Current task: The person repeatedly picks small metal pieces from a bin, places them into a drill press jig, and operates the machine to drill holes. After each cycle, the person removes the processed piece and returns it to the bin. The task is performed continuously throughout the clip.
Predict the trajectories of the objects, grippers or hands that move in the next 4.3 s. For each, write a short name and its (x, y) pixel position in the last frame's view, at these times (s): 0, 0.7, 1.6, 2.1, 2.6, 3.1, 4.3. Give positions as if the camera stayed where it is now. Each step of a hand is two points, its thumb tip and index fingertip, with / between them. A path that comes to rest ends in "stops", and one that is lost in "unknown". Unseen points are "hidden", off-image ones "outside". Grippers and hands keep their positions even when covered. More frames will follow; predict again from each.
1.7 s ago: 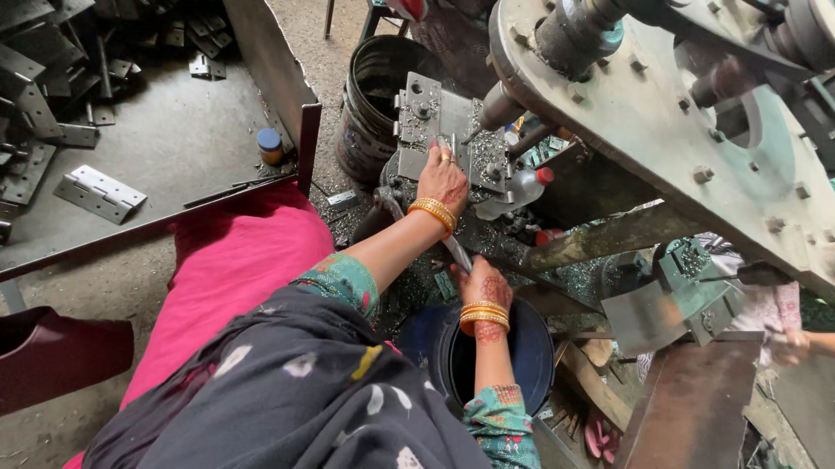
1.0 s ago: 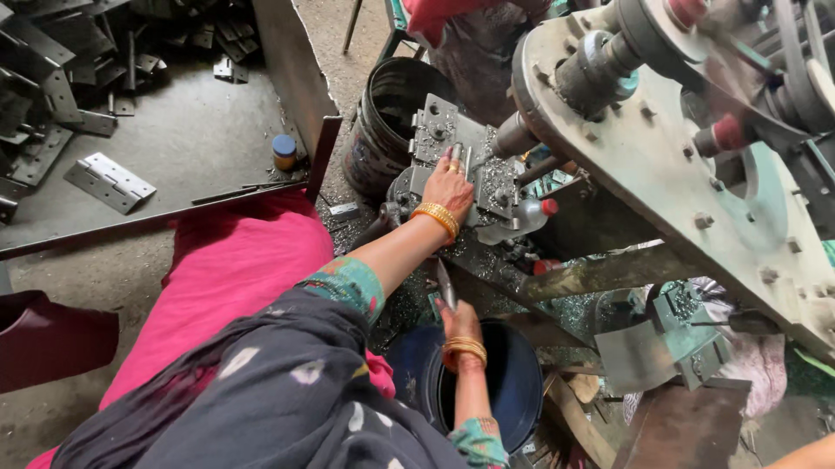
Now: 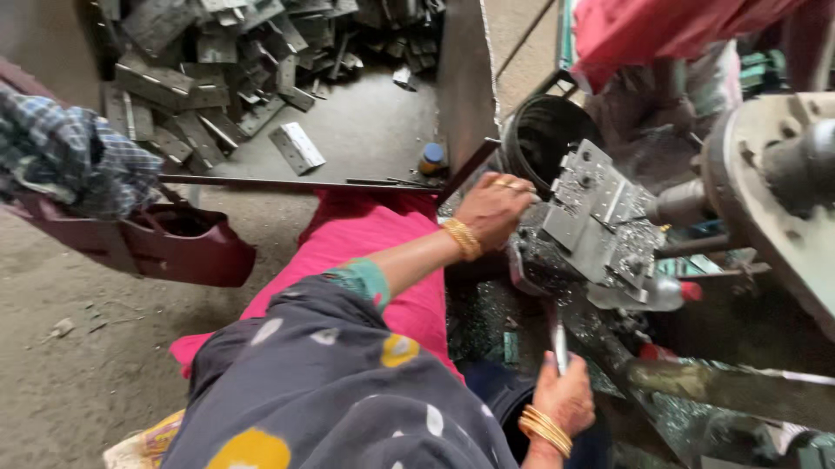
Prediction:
metal lever handle: (557, 336) (580, 320) (578, 308) (577, 314) (532, 316) (530, 316) (559, 304)
steel hinge: (298, 147) (339, 168) (347, 146) (610, 230) (621, 208) (638, 181) (618, 257)
left hand: (513, 209)/(527, 197) (337, 176)/(328, 157) (348, 159)/(340, 148) (592, 270)/(595, 250) (598, 237)/(589, 217) (596, 226)/(593, 214) (587, 266)/(598, 259)
right hand: (549, 353)/(567, 356) (606, 334)/(609, 347) (599, 325)/(606, 333) (575, 320)/(593, 321) (523, 323)/(534, 330) (521, 326)/(526, 342) (559, 319)/(574, 323)

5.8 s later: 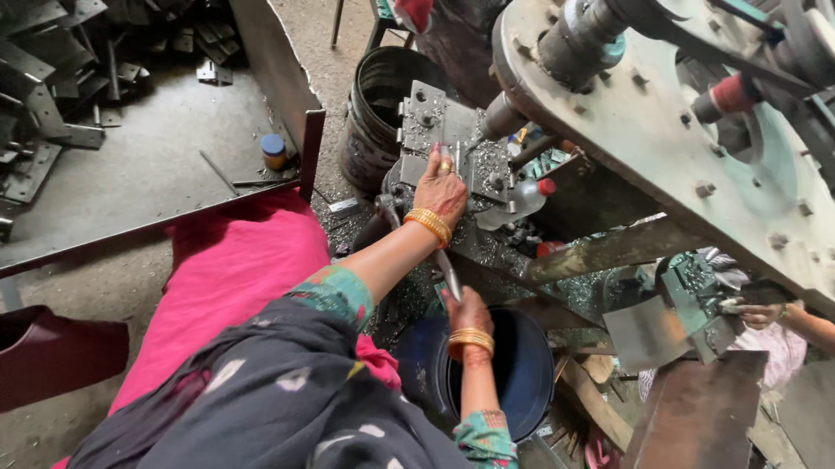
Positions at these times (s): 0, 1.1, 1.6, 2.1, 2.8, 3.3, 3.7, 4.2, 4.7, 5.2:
metal lever handle: (447, 272) (445, 281) (460, 289) (459, 250) (485, 260) (485, 260) (486, 255) (461, 257) (449, 272) (435, 286)
steel hinge: (455, 160) (459, 148) (457, 138) (457, 138) (457, 138) (457, 138) (457, 138) (457, 138) (457, 138) hidden
steel hinge: hidden hidden hidden hidden (245, 170) (400, 221) (452, 195) (447, 175) (452, 155) (452, 145)
left hand: (455, 187)/(440, 186) (451, 167)/(449, 142) (394, 198)/(391, 180) (285, 150)/(261, 101) (251, 198)/(242, 181) (392, 240)/(390, 231) (438, 202)/(434, 192) (443, 203)/(438, 201) (443, 188)/(440, 183) (443, 165)/(444, 148)
right hand: (440, 291)/(452, 301) (437, 296)/(449, 302) (460, 304)/(474, 301) (501, 250)/(508, 261) (410, 222)/(416, 218) (394, 269)/(403, 237) (472, 248)/(498, 228) (471, 276)/(476, 277) (444, 302)/(455, 308) (433, 305)/(447, 310)

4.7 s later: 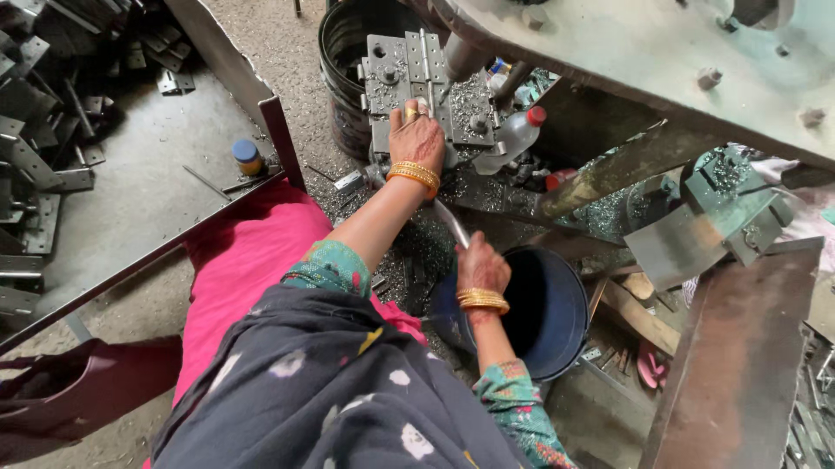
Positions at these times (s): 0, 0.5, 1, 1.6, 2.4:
metal lever handle: (453, 225) (443, 243) (447, 243) (460, 216) (449, 238)
steel hinge: (428, 104) (426, 94) (426, 82) (447, 108) (431, 121)
left hand: (426, 142)/(424, 137) (422, 118)/(419, 100) (420, 118)/(416, 113) (457, 131)/(450, 136) (431, 150)/(424, 153)
right hand: (458, 257)/(471, 261) (449, 263)/(464, 264) (447, 266)/(463, 263) (460, 230)/(475, 224) (452, 264)/(467, 260)

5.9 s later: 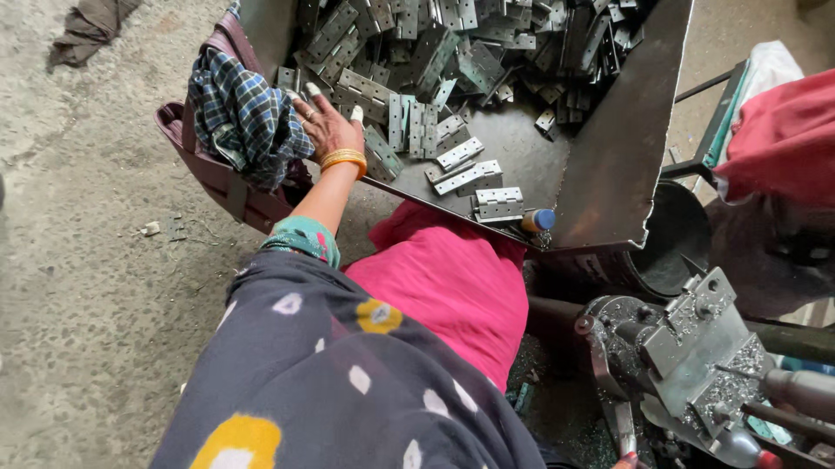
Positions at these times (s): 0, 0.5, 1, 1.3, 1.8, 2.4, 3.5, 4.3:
metal lever handle: hidden (622, 421) (611, 427) (619, 436) (619, 432) (618, 428) (601, 415) (587, 413)
steel hinge: hidden hidden hidden hidden (462, 98) (622, 259) (699, 340) (714, 318)
left hand: (365, 113)/(321, 82) (444, 181)/(428, 148) (457, 116)/(452, 111) (487, 153)/(484, 150) (479, 115)/(473, 107) (612, 283)/(635, 268) (681, 365)/(671, 357) (690, 337)/(688, 326)

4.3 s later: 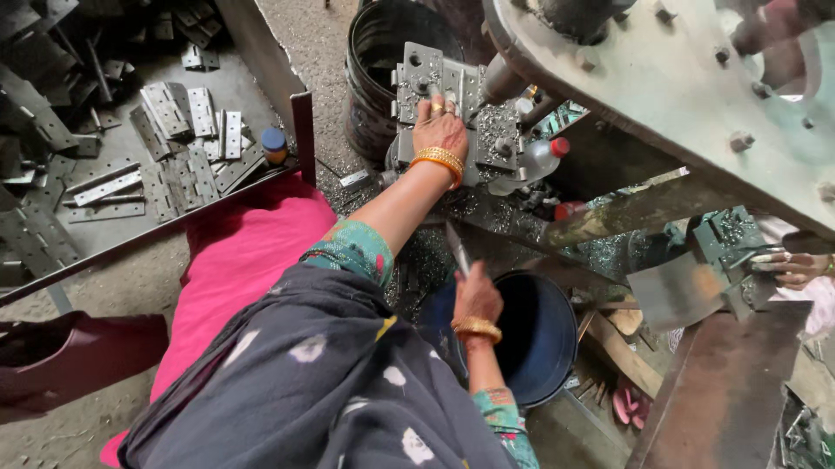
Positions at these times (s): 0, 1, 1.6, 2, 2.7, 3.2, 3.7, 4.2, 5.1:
metal lever handle: (458, 249) (464, 237) (456, 255) (458, 259) (455, 259) (471, 259) (470, 262) (465, 247) (462, 250)
steel hinge: (459, 94) (445, 149) (451, 136) (451, 128) (450, 106) stops
steel hinge: (193, 175) (193, 175) (193, 175) (193, 175) (193, 175) (188, 180) (244, 175) (444, 152) (456, 116)
left hand: (448, 127)/(445, 120) (447, 193)/(441, 186) (452, 159)/(444, 165) (453, 147)/(444, 151) (442, 140)/(438, 129) (216, 188)/(210, 160) (271, 170)/(268, 164) (459, 174)/(451, 156) (457, 140)/(450, 125)
right hand: (460, 277)/(474, 273) (469, 260)/(484, 256) (459, 278)/(471, 273) (456, 280)/(470, 279) (454, 283)/(469, 285) (470, 286)/(484, 284) (467, 283)/(481, 284) (468, 266)/(482, 265) (457, 278)/(471, 284)

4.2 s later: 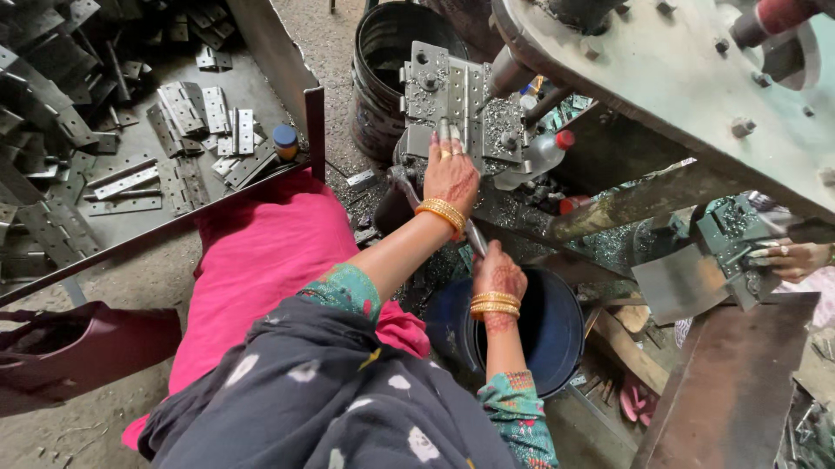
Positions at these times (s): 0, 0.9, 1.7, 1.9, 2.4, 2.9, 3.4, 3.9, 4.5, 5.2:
metal lever handle: (475, 237) (472, 240) (477, 231) (478, 233) (482, 232) (473, 236) (468, 245) (476, 249) (489, 253) (484, 232)
steel hinge: (459, 138) (472, 103) (475, 164) (482, 140) (469, 131) (470, 114) (476, 100) (468, 91) stops
steel hinge: (183, 184) (183, 184) (183, 184) (183, 184) (183, 184) (183, 184) (183, 184) (183, 184) (184, 185) (470, 139)
left hand: (472, 164)/(464, 146) (469, 130)/(463, 116) (460, 180)/(462, 167) (500, 153)/(498, 149) (471, 153)/(458, 157) (466, 147)/(458, 154) (445, 103)/(444, 99) (432, 146)/(432, 134) (214, 194)/(205, 180) (479, 167)/(468, 160)
right hand: (478, 256)/(492, 255) (467, 268)/(481, 274) (480, 254)/(495, 244) (477, 249)/(492, 241) (483, 248)/(499, 247) (468, 267)/(480, 267) (467, 264)/(483, 261) (474, 271)/(488, 271) (485, 278)/(499, 281) (488, 257)/(500, 257)

